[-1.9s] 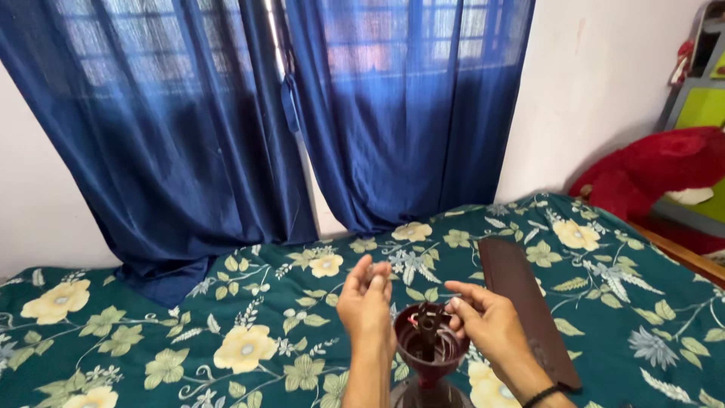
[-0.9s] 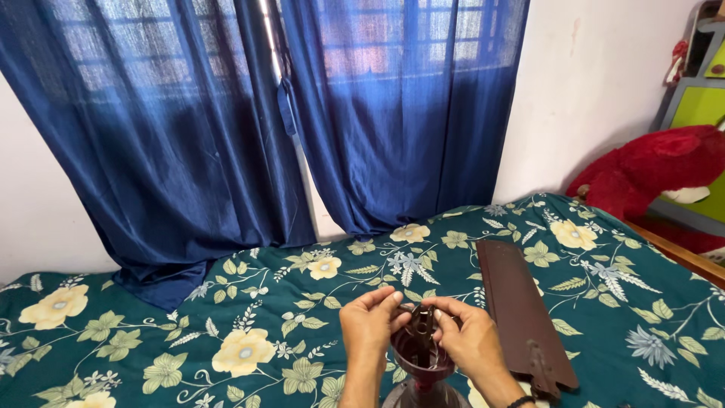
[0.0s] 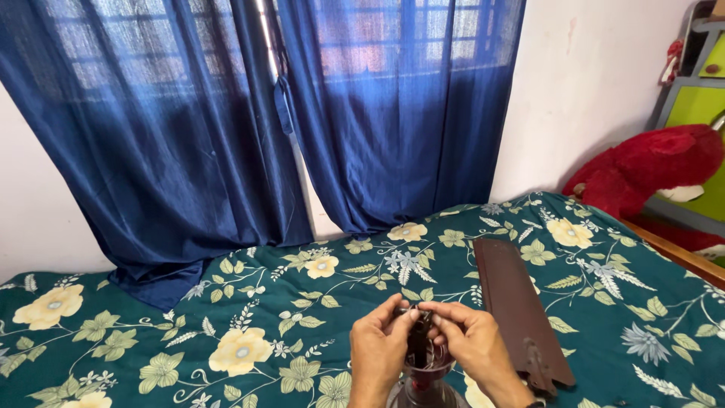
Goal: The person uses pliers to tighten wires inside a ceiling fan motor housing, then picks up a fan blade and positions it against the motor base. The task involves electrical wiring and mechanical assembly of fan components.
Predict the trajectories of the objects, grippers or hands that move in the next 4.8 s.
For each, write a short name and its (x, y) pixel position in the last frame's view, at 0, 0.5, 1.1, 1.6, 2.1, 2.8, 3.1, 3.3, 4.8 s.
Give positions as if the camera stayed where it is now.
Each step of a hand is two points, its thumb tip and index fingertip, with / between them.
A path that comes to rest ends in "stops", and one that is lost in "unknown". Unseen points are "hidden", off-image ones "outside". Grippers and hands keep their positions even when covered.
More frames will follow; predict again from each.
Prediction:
small metal bolt with nut: (424, 312) (429, 320) (426, 320) (437, 313) (438, 302) (438, 300) (442, 302) (442, 305) hidden
left hand: (409, 313)/(401, 299) (413, 310)/(413, 310) (418, 309)/(422, 303) (432, 317)/(417, 314) (432, 315)/(411, 288) (432, 314)/(427, 300) (435, 315)/(432, 299) (435, 314)/(434, 300) (432, 307)/(427, 317)
right hand: (438, 318)/(424, 307) (438, 319)/(425, 311) (431, 328)/(427, 313) (446, 312)/(442, 296) (446, 310)/(441, 291) (457, 299)/(448, 289) (455, 309)/(448, 293) (453, 302)/(446, 299) (452, 308)/(450, 325)

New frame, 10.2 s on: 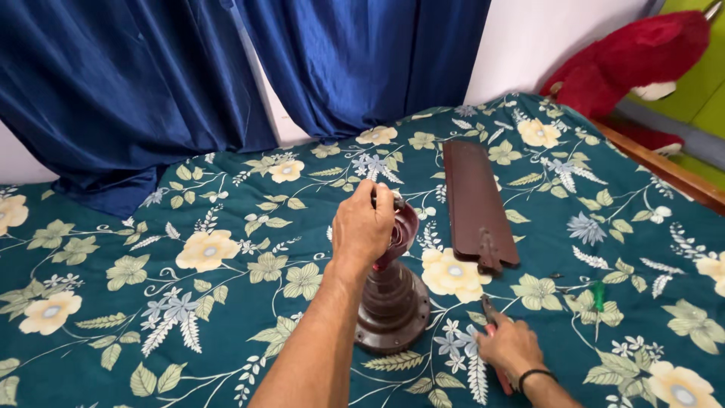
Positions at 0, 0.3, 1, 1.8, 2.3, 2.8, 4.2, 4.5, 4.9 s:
red-handled pliers: (494, 329) (491, 325) (509, 206) (445, 220) (447, 218) (447, 217) (411, 248) (426, 234) (421, 238)
small metal bolt with nut: hidden hidden (376, 192) hidden hidden (395, 198) hidden (393, 198) hidden
left hand: (382, 182)/(380, 194) (441, 173)/(409, 145) (475, 131)/(481, 133) (370, 185)/(367, 171) (377, 173)/(376, 194) (383, 172)/(380, 197) (380, 197)/(378, 196) (381, 196)/(380, 189) (385, 199)/(381, 197)
right hand: (476, 337)/(493, 313) (487, 344)/(495, 329) (528, 182)/(484, 180) (479, 259)/(460, 254) (478, 270)/(460, 256) (484, 258)/(454, 245) (416, 281)/(405, 275) (440, 285)/(430, 281) (439, 264)/(423, 275)

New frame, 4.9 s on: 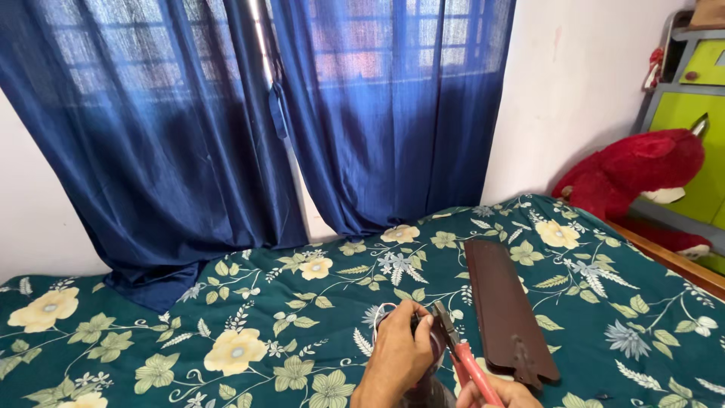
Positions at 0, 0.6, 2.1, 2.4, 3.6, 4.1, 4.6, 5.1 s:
red-handled pliers: (460, 355) (457, 349) (471, 351) (468, 344) (465, 355) (452, 341) (444, 333) (446, 327)
left hand: (427, 318)/(422, 315) (425, 316)/(420, 314) (407, 300)/(409, 324) (407, 301)/(408, 325) (408, 302)/(408, 327) (407, 298)/(407, 324) (403, 294)/(402, 319) (406, 291)/(406, 317)
right hand: (482, 387)/(464, 399) (479, 397)/(470, 403) (465, 378)/(467, 396) (468, 372)/(468, 386) (458, 395)/(464, 406) (448, 366)/(452, 380) (454, 355)/(464, 362) (463, 353)/(472, 355)

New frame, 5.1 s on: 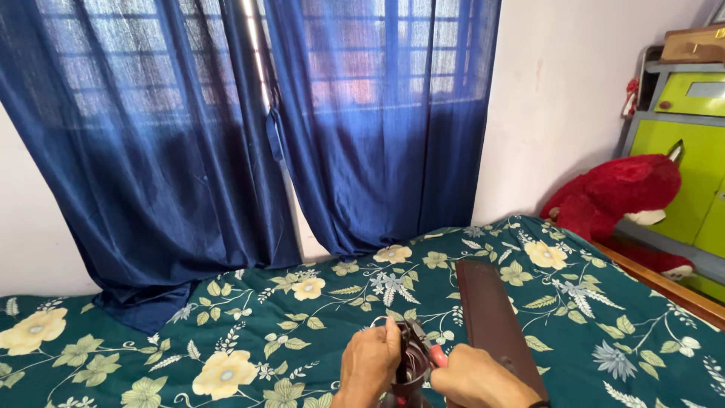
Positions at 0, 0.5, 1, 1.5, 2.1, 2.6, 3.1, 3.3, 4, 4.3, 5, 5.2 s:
red-handled pliers: (434, 355) (444, 390) (454, 390) (449, 399) (449, 399) (448, 393) (451, 390) (445, 406) (449, 399) (454, 391) (446, 391) (440, 364)
left hand: (393, 318)/(393, 344) (412, 313)/(413, 327) (389, 296)/(418, 319) (407, 308)/(404, 331) (362, 301)/(377, 294) (379, 304)/(388, 302) (390, 304)/(395, 304) (387, 304)/(394, 301) (372, 305)/(389, 308) (378, 306)/(394, 318) (387, 314)/(394, 342) (389, 322)/(392, 306)
right hand: (451, 382)/(460, 384) outside outside outside outside outside outside outside outside outside outside outside

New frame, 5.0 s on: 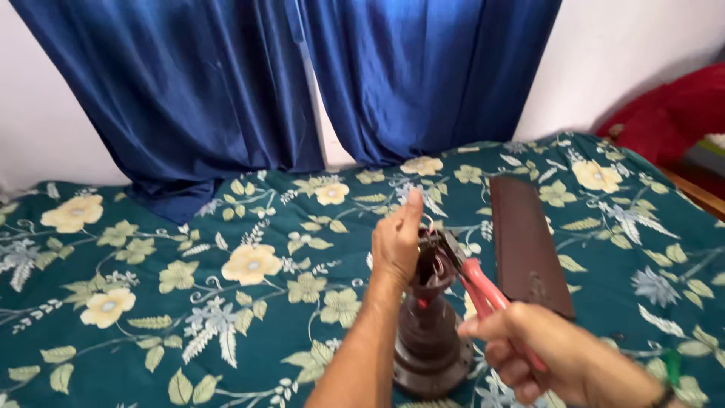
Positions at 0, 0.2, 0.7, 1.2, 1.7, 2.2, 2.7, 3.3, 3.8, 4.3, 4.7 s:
red-handled pliers: (472, 275) (468, 251) (470, 293) (473, 284) (475, 278) (480, 275) (476, 275) (472, 281) (472, 281) (479, 260) (473, 279)
left hand: (415, 197)/(419, 229) (417, 204)/(420, 192) (419, 189)/(418, 225) (419, 189)/(427, 205) (425, 190)/(427, 191) (423, 188)/(425, 189) (431, 190)/(429, 190) (430, 192)/(429, 192) (433, 191)/(426, 190) (438, 194)/(436, 230) (433, 195)/(434, 211)
right hand: (469, 331)/(481, 332) (477, 321)/(458, 334) (454, 343)/(447, 332) (461, 335)/(466, 331) (472, 327)/(466, 327) (476, 326)/(472, 333) (469, 325)/(458, 326) (459, 329)/(458, 329) (461, 307)/(459, 312) (473, 271)/(475, 283) (460, 305)/(467, 328)

